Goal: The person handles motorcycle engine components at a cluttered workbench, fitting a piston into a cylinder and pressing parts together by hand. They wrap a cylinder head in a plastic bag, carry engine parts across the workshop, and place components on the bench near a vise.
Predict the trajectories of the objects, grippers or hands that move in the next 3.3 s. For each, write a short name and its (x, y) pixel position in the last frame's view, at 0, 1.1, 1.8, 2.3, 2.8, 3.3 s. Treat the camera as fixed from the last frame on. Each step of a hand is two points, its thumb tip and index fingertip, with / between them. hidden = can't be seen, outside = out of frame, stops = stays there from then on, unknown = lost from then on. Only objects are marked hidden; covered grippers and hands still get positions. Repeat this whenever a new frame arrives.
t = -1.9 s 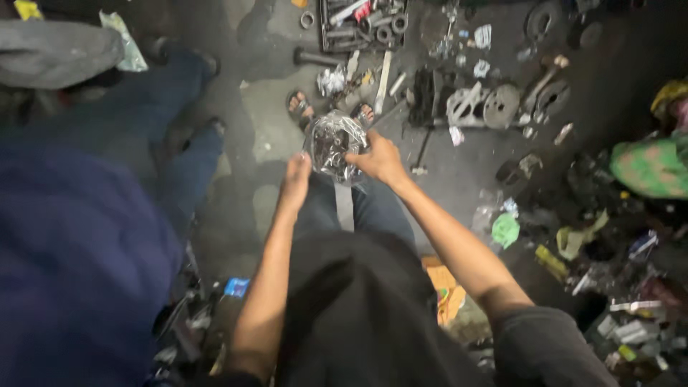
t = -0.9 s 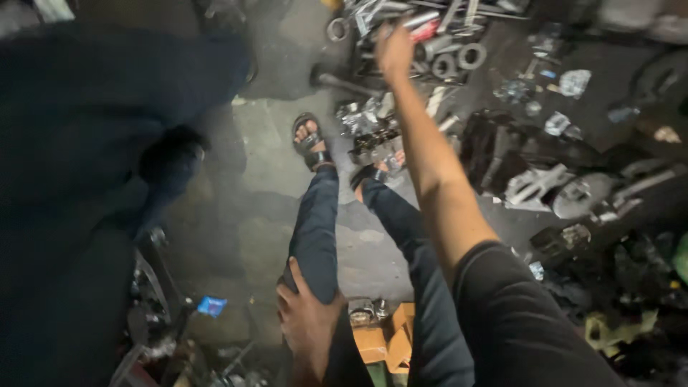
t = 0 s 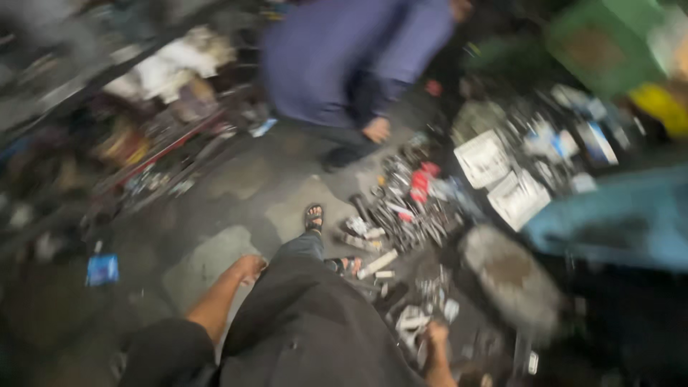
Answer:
left hand: (271, 271)/(273, 268) (121, 356)/(131, 352) (2, 268)/(12, 261) outside outside outside
right hand: (426, 307)/(422, 309) (148, 280)/(158, 278) outside outside outside outside

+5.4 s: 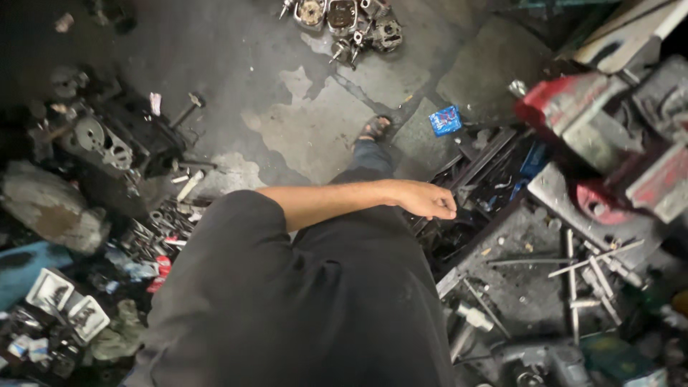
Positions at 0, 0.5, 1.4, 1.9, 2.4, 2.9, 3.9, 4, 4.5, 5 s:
left hand: (452, 215)/(451, 211) (415, 45)/(420, 48) (315, 149)/(321, 158) (372, 150)/(377, 155) (326, 147)/(321, 155) (353, 165)/(359, 170) (362, 183)/(363, 181) (356, 178)/(357, 175) (274, 104)/(268, 98) outside
right hand: (638, 358)/(682, 383) (604, 95)/(667, 79) (369, 20)/(371, 27) outside outside (339, 68)/(349, 66) (333, 79)/(341, 78) (334, 68)/(341, 69) (330, 31)/(329, 40) (274, 13)/(257, 48)

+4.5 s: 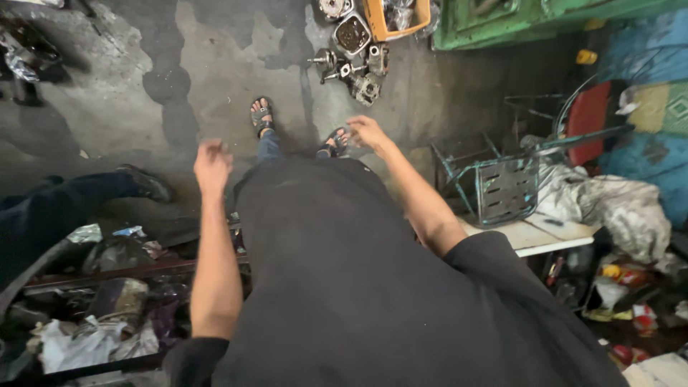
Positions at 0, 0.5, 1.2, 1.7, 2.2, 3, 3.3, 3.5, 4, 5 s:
left hand: (225, 127)/(225, 114) (377, 122)/(365, 113) (339, 132)/(343, 126) (340, 169)/(373, 179) (340, 181)/(369, 180) (325, 179)/(359, 187) (346, 145)/(374, 162) (364, 118)/(387, 131) (381, 13)/(396, 21) outside
right hand: (330, 112)/(325, 109) (295, 95)/(252, 94) (330, 102)/(313, 104) (366, 159)/(363, 168) (361, 142)/(361, 146) (371, 134)/(369, 136) (359, 156)/(355, 159) (368, 137)/(362, 135) (415, 59)/(407, 63) (383, 3)/(383, 12)

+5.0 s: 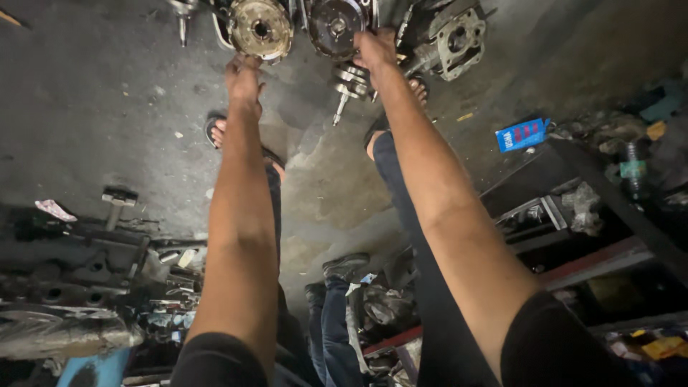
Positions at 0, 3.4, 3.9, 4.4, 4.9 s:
large grey cylinder head: (339, 24) (403, 173) outside hidden outside
cream round clutch hub: (260, 28) (258, 66) stops
dark round clutch basket: (337, 26) (314, 78) stops
finned metal engine cylinder: (249, 24) hidden outside stops
right hand: outside (403, 182)/(465, 137) outside unknown

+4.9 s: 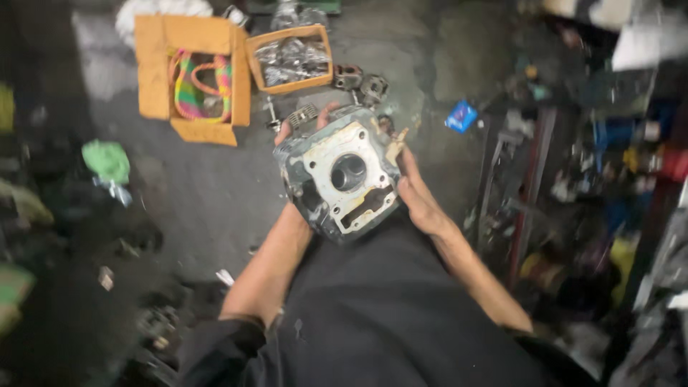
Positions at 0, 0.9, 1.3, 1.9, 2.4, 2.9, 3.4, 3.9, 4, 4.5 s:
large grey cylinder head: (342, 174) (532, 228) (595, 273) (642, 233) (627, 246) (646, 245) (656, 243) (683, 246) (686, 246) outside
left hand: (279, 124)/(336, 103) (567, 178)/(570, 196) (653, 241)/(639, 237) (653, 199)/(634, 195) (631, 212)/(598, 215) (659, 228)/(618, 209) (670, 225)/(620, 202) (637, 245)/(683, 206) (652, 252)/outside (667, 262)/outside
right hand: (403, 178)/(397, 145) (544, 260)/(531, 237) (587, 308)/(570, 288) (658, 256)/(646, 253) outside outside outside outside outside/(685, 245) outside

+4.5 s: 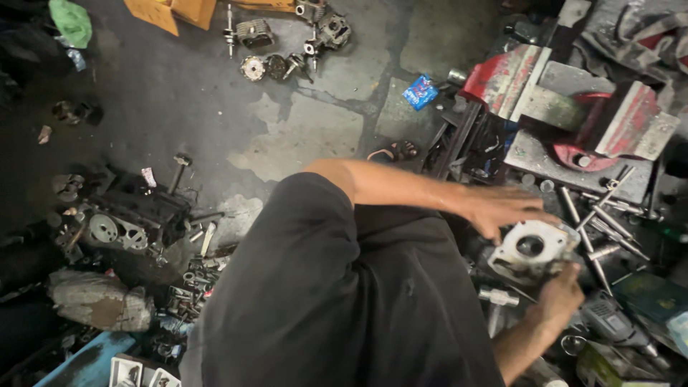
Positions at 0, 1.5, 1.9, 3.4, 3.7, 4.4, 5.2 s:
small brownish cylinder head: (311, 9) (311, 9) (311, 9) hidden (327, 11) (310, 91) (345, 188)
left hand: (495, 248)/(566, 222) (308, 192)/(314, 180) (262, 141)/(269, 129) (302, 130)/(294, 129) (275, 86)/(269, 87) (258, 20)/outside (336, 181)/(347, 167)
right hand: (576, 262)/(551, 261) (465, 197)/(458, 187) (365, 117)/(361, 115) unknown

